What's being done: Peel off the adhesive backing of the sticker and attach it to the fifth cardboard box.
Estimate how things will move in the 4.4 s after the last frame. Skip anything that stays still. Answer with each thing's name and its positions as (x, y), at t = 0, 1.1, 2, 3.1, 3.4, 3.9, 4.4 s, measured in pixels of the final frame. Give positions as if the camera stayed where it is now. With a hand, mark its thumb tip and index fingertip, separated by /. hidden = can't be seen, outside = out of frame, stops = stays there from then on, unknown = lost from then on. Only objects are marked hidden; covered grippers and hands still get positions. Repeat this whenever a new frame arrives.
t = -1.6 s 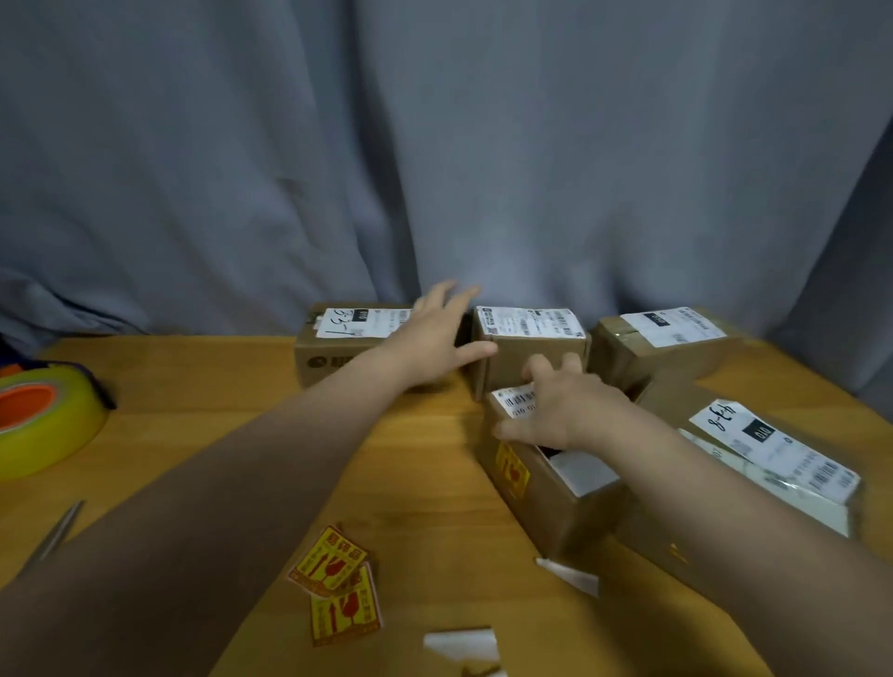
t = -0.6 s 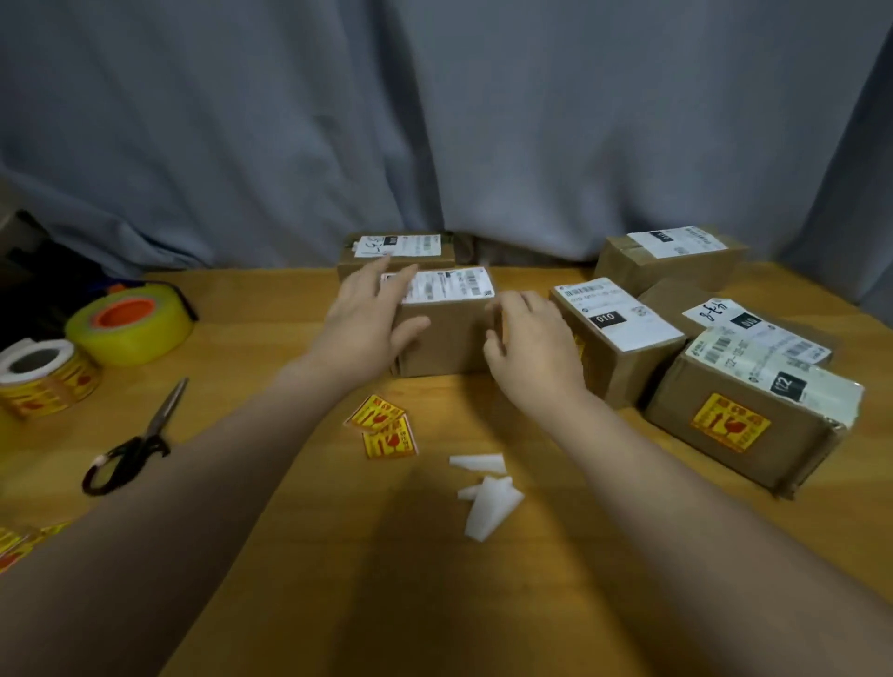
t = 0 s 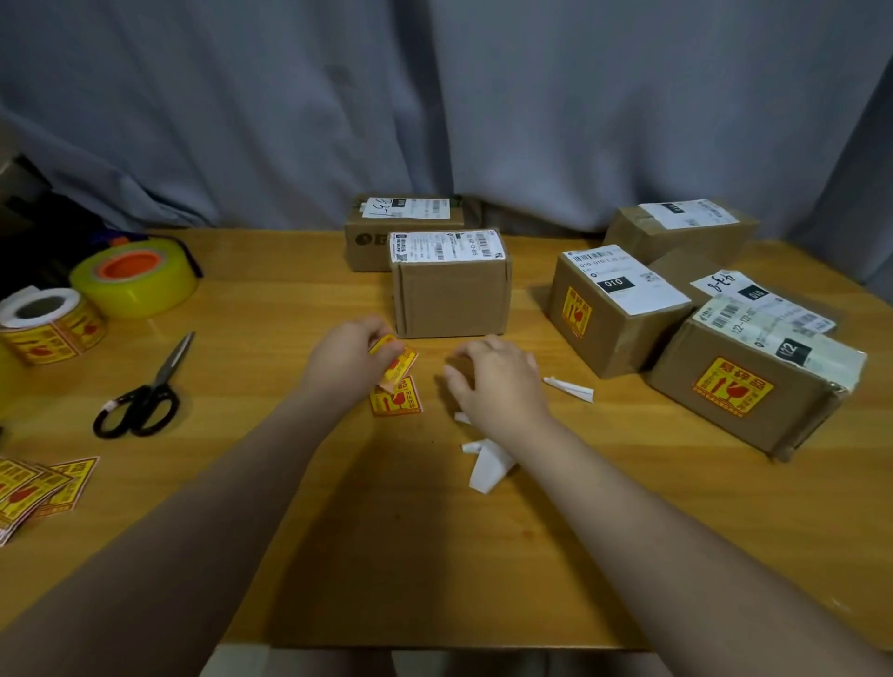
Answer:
yellow and red fragile sticker: (395, 360) (501, 326) (479, 296) (481, 327) (462, 316) (468, 320) (481, 320)
left hand: (400, 343)/(392, 349) (458, 325)/(466, 331) (462, 312)/(476, 318) (471, 321)/(479, 324) (452, 328)/(464, 328) (466, 324)/(475, 325) (480, 325)/(484, 326)
right hand: (446, 360)/(456, 345) (488, 312)/(488, 310) (474, 311)/(469, 306) (483, 319)/(475, 314) (501, 310)/(491, 313) (478, 323)/(466, 323) (487, 323)/(479, 323)

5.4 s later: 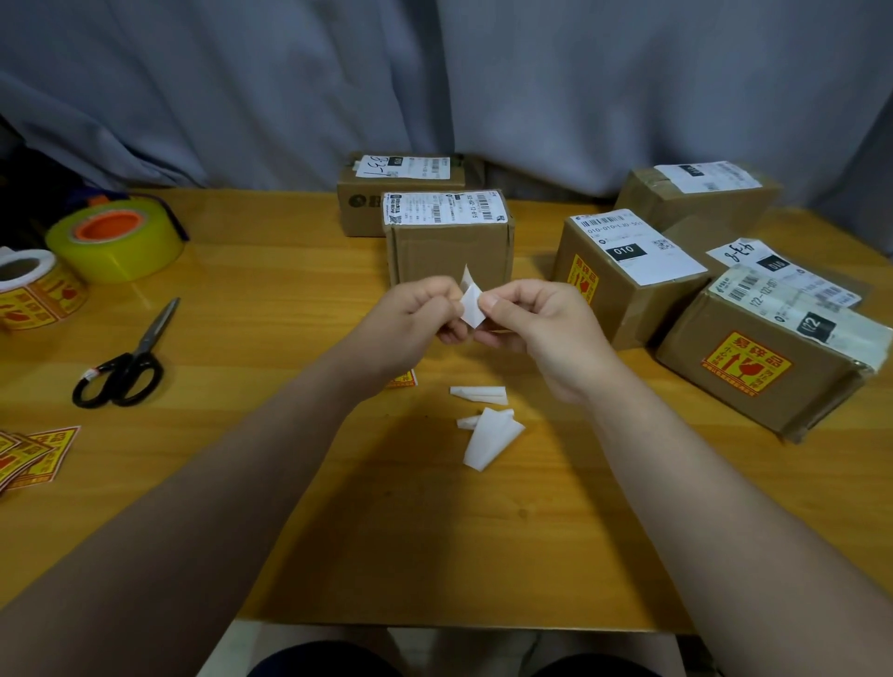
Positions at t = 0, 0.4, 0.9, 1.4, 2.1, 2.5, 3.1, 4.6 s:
yellow and red fragile sticker: (474, 300) (478, 302) (482, 313) (483, 313) (490, 318) (481, 298) (484, 281) (482, 289)
white sticker backing paper: (470, 307) (477, 313) (484, 319) (482, 327) (488, 325) (481, 305) (484, 278) (477, 292)
left hand: (455, 305)/(465, 326) (480, 292)/(479, 306) (477, 296)/(473, 320) (480, 298)/(468, 323) (490, 296)/(484, 318) (472, 280)/(476, 293) (484, 293)/(489, 316) (477, 309)/(477, 326)
right hand: (481, 303)/(472, 309) (485, 299)/(476, 305) (497, 301)/(484, 305) (486, 289)/(478, 303) (497, 290)/(486, 298) (504, 283)/(474, 309) (486, 300)/(480, 308) (487, 293)/(480, 313)

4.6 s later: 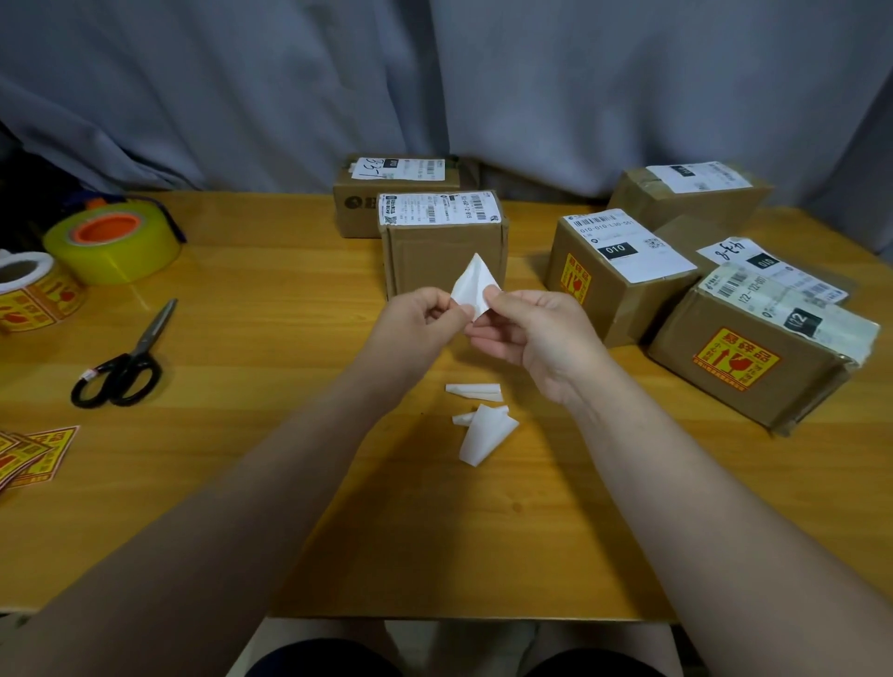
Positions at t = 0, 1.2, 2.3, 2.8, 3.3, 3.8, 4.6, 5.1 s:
yellow and red fragile sticker: (476, 288) (476, 300) (481, 298) (482, 319) (487, 326) (529, 306) (488, 304) (469, 301)
white sticker backing paper: (472, 290) (471, 299) (472, 301) (455, 316) (448, 323) (440, 319) (458, 363) (458, 363)
left hand: (472, 307)/(472, 324) (483, 312)/(467, 336) (461, 292)/(451, 322) (465, 326)/(455, 350) (438, 324)/(434, 337) (440, 323)/(434, 319) (492, 261)/(491, 298) (452, 302)/(466, 313)
right hand: (481, 291)/(474, 311) (473, 314)/(477, 334) (490, 310)/(489, 318) (486, 329)/(487, 334) (498, 329)/(496, 331) (541, 309)/(529, 298) (496, 308)/(485, 286) (488, 322)/(480, 303)

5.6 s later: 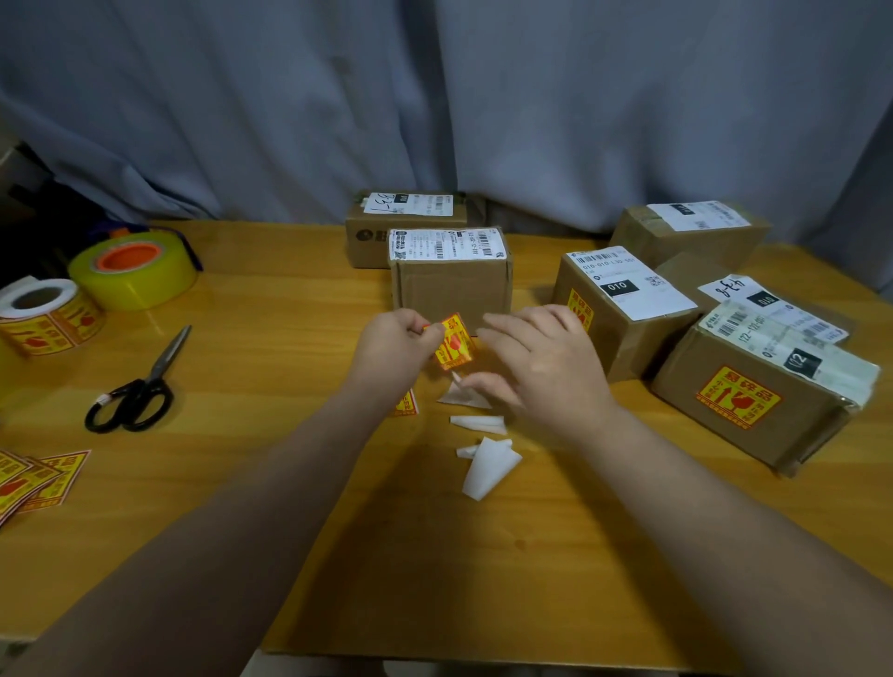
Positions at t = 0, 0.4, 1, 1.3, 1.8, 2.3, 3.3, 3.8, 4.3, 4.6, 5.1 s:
small cardboard box with white barcode label: (449, 276) (449, 276) (461, 279) (468, 291) (464, 287) (461, 283) (468, 281) (469, 283) (471, 281) (473, 289) (470, 303)
yellow and red fragile sticker: (452, 342) (464, 333) (481, 316) (491, 300) (482, 284) (472, 276) (474, 275) (477, 279) (476, 277) (477, 287) (476, 312)
left hand: (443, 324)/(437, 344) (464, 316)/(461, 322) (431, 264)/(420, 225) (436, 246)/(426, 231) (441, 239)/(444, 227) (470, 250)/(447, 230) (468, 252)/(445, 229) (463, 253)/(445, 233) (470, 294)/(444, 233) (458, 251)/(446, 241) (462, 315)/(439, 260)
right hand: (461, 367)/(485, 332) (478, 313)/(475, 314) (472, 288)/(473, 288) (491, 266)/(485, 276) (481, 261)/(493, 250) (477, 250)/(496, 242) (477, 245)/(497, 239) (487, 248)/(494, 218) (477, 303)/(489, 222) (486, 264)/(498, 230) (466, 323)/(500, 255)

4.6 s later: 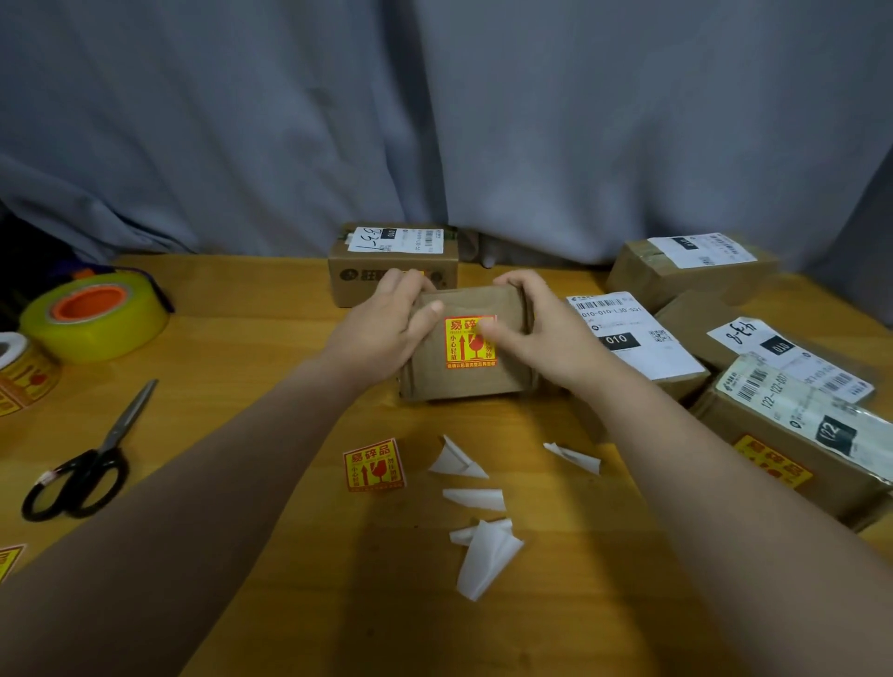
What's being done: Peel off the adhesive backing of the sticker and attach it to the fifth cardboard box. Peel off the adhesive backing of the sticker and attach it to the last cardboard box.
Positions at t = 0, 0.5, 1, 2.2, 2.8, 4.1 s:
small cardboard box with white barcode label: (466, 343) (462, 360) (404, 309) (401, 326) stops
yellow and red fragile sticker: (470, 342) (470, 371) (407, 327) (406, 344) stops
yellow and red fragile sticker: (374, 466) (374, 466) (374, 466) (501, 417) (526, 419) (530, 405)
left hand: (448, 304)/(435, 289) (454, 374)/(428, 311) (373, 287)/(370, 282) (478, 375)/(493, 397) (494, 424)/(498, 438) (489, 423)/(499, 436)
right hand: (479, 318)/(492, 278) (458, 383)/(495, 306) (457, 305)/(438, 262) (505, 390)/(495, 390) (510, 390)/(512, 363) (514, 375)/(514, 359)

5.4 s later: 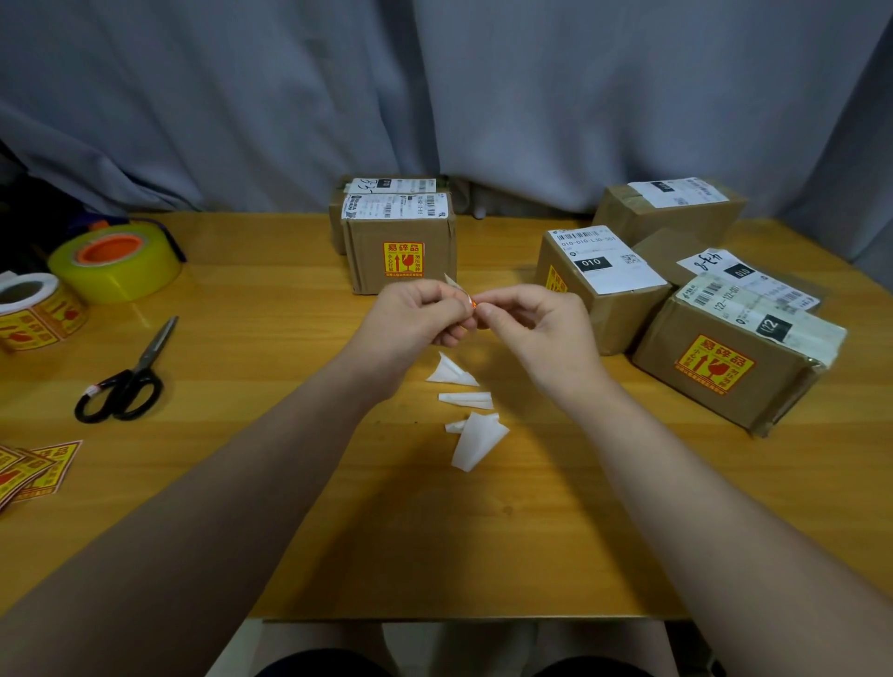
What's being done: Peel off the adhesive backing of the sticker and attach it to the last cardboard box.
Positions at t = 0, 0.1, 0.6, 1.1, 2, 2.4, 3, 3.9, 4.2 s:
yellow and red fragile sticker: (465, 296) (465, 295) (463, 297) (459, 294) (467, 296) (492, 318) (490, 323) (477, 319) (470, 322)
left hand: (468, 306)/(479, 312) (466, 306)/(479, 312) (466, 306)/(477, 315) (461, 311)/(469, 312) (460, 298)/(469, 319) (447, 312)/(458, 318) (447, 322)/(455, 328) (457, 313)/(463, 314) (460, 323)/(463, 326)
right hand: (482, 310)/(472, 295) (482, 309)/(470, 295) (479, 309)/(467, 295) (476, 307)/(467, 298) (472, 318)/(464, 308) (481, 306)/(479, 301) (472, 318)/(471, 310) (467, 309)/(460, 307) (464, 317)/(463, 320)

